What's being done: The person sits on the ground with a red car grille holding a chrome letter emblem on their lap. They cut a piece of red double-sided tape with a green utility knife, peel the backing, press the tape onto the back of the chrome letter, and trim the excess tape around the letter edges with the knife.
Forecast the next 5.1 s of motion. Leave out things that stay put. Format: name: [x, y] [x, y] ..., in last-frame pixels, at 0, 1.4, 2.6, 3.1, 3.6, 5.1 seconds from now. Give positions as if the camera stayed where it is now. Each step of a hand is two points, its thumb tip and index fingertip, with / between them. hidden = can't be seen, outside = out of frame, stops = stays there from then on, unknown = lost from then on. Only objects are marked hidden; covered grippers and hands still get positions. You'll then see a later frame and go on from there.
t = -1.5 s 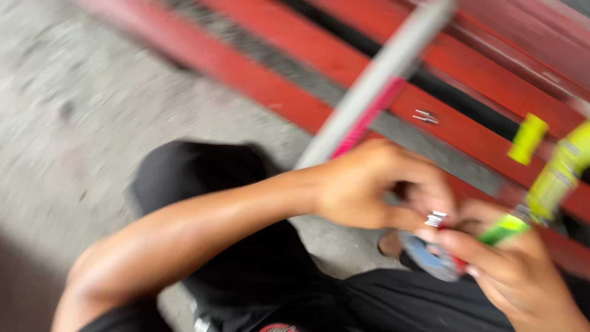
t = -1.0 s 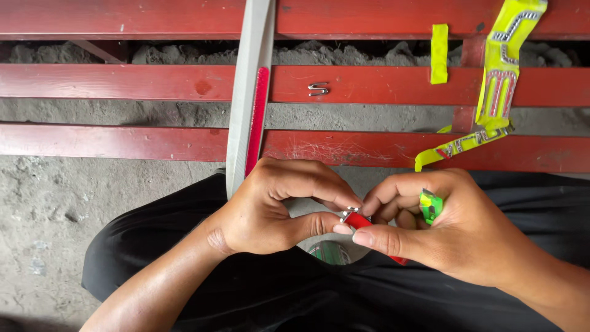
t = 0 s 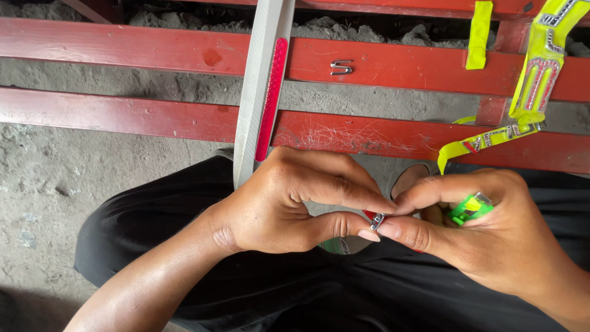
red double-sided tape roll: [396, 231] [412, 228] [392, 177] [378, 182] [383, 164] [440, 200]
small chrome letter emblem: [377, 221] [391, 222] [367, 174] [361, 178] [371, 162] [384, 168]
green utility knife: [470, 209] [487, 201] [463, 189] [436, 210] [451, 182] [507, 174]
left hand: [367, 236]/[389, 212] [382, 236]/[396, 210] [370, 189]/[372, 159] [347, 183]/[351, 166] [357, 171]/[358, 153] [367, 171]/[372, 171]
right hand: [393, 230]/[391, 221] [403, 227]/[403, 220] [388, 208]/[388, 173] [362, 220]/[395, 187] [379, 196]/[378, 165] [439, 199]/[430, 182]

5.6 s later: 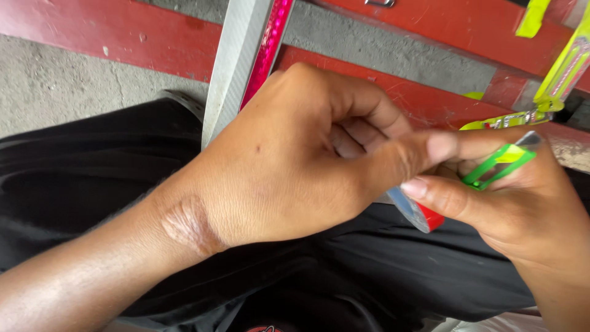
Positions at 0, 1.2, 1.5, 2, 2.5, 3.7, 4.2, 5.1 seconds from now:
red double-sided tape roll: [419, 205] [395, 147] [395, 135] [395, 126] [420, 89] [423, 78] [427, 72] [427, 72]
small chrome letter emblem: hidden [382, 134] [390, 137] [390, 134] hidden [363, 99] [368, 96] [365, 94]
green utility knife: [500, 162] [475, 161] [476, 161] [476, 164] [429, 153] [491, 119] [568, 69] outside
left hand: [440, 153]/[414, 167] [386, 150]/[389, 140] [392, 159]/[384, 146] [396, 154]/[383, 147] [375, 130]/[387, 112] [353, 111]/[355, 96] [354, 109]/[352, 95] [355, 107]/[352, 93]
right hand: [426, 188]/[414, 173] [395, 170]/[400, 127] [399, 169]/[405, 121] [395, 163]/[408, 117] [391, 122]/[407, 90] [434, 90]/[441, 67] outside/[540, 18] [582, 71]/[543, 76]

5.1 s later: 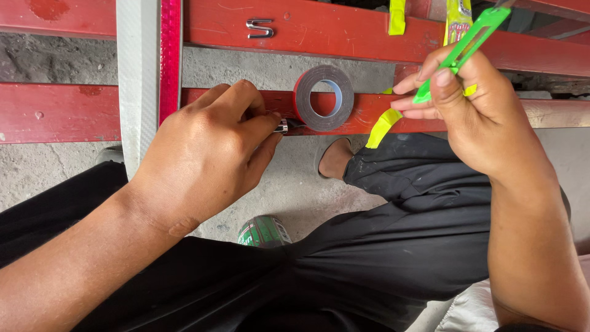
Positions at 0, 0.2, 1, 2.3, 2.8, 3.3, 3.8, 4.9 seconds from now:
red double-sided tape roll: [324, 99] [324, 99] [324, 99] [335, 100] [352, 102] [341, 88] [337, 84] [337, 84]
green utility knife: [463, 53] [471, 52] [329, 151] [353, 133] [372, 118] [364, 101] [383, 121] [428, 99]
left hand: [274, 140]/[268, 128] [273, 139]/[269, 127] [280, 141]/[268, 139] [280, 138]/[260, 139] [280, 139]/[260, 140] [278, 135]/[260, 140] [274, 138]/[256, 143] [274, 135]/[264, 130]
right hand: [442, 73]/[422, 79] [450, 69]/[432, 78] [324, 159]/[330, 124] [330, 133]/[336, 111] [333, 126]/[346, 107] [333, 117]/[354, 86] [362, 114]/[364, 97] [380, 127]/[385, 124]

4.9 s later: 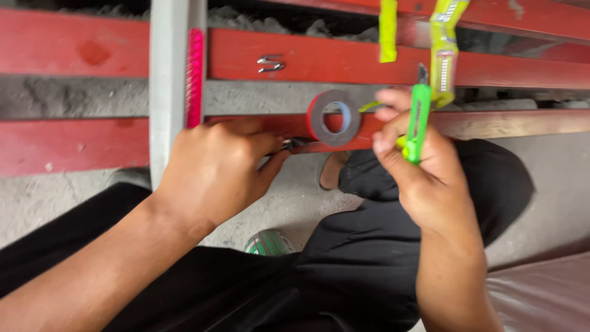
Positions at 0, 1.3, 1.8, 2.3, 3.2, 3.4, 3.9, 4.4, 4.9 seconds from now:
small chrome letter emblem: [287, 145] [286, 126] stops
green utility knife: [417, 120] [302, 181] [296, 183] [282, 217] [268, 222] [269, 221] [267, 219] [270, 214] [273, 218]
long narrow yellow strip with small chrome letters: [399, 117] [399, 117] [431, 105] [438, 99] [574, 133] outside outside [530, 59] [480, 50]
left hand: [281, 156]/[272, 151] [345, 88]/[336, 86] [366, 123]/[353, 124] [379, 106]/[380, 100] [529, 119]/[533, 117] outside unknown
right hand: [376, 145]/[381, 142] [334, 196]/[328, 191] [335, 194]/[326, 185] [316, 219]/[312, 211] [305, 227]/[299, 216] [302, 228]/[299, 217] [288, 226]/[290, 216] [281, 215]/[288, 209] [285, 219]/[293, 210]

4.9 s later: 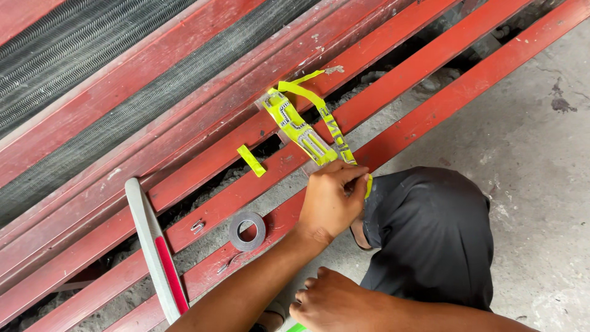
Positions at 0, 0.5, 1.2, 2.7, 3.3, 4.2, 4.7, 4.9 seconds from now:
red double-sided tape roll: [247, 231] [247, 231] [247, 231] [247, 231] [247, 231] [266, 221] [281, 220] [279, 218]
small chrome letter emblem: [222, 269] [222, 269] [222, 269] [238, 264] [240, 260] stops
green utility knife: [297, 327] [294, 330] outside [279, 270] [272, 270] [305, 238] [322, 233] [319, 231]
long narrow yellow strip with small chrome letters: [330, 124] [321, 169] stops
left hand: [364, 176]/[365, 169] [356, 191]/[351, 187] [345, 195]/[345, 189] [239, 276]/[231, 282] [237, 279]/[235, 278] [237, 299]/[235, 280] stops
right hand: [309, 323]/[315, 311] [317, 324]/[316, 309] [327, 321]/[320, 312] [280, 278]/[273, 255] [277, 273]/[262, 258] [292, 251]/[288, 225] [306, 246]/[305, 227] [304, 244]/[302, 225]

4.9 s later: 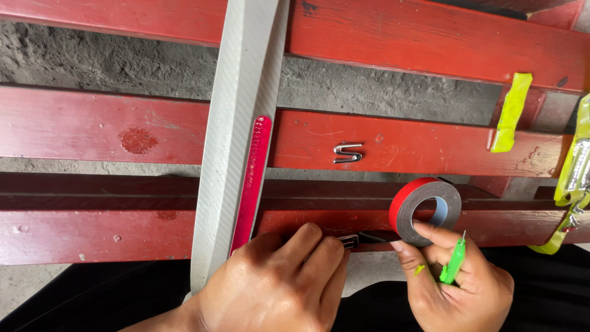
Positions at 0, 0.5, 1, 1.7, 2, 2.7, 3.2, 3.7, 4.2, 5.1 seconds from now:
small chrome letter emblem: [348, 241] [347, 240] [349, 238] [352, 233] [350, 230] [351, 229] stops
green utility knife: [454, 261] [452, 261] [476, 280] [390, 269] [388, 247] [386, 246] [384, 241] [406, 265] [371, 266] [365, 248]
left hand: [318, 295]/[319, 265] [318, 289]/[319, 262] [316, 281]/[336, 251] [315, 279]/[326, 259] [317, 277]/[320, 263] [319, 273]/[322, 257] [322, 274]/[327, 254] [320, 273]/[323, 259] [318, 258]/[326, 235] [321, 259]/[314, 256]
right hand: [399, 243]/[420, 224] [399, 244]/[419, 227] [428, 279]/[448, 250] [382, 267]/[389, 244] [402, 265]/[398, 234] [415, 272]/[404, 238] [411, 264]/[398, 236] [403, 269]/[409, 236] [375, 281]/[382, 251] [376, 301]/[376, 253]

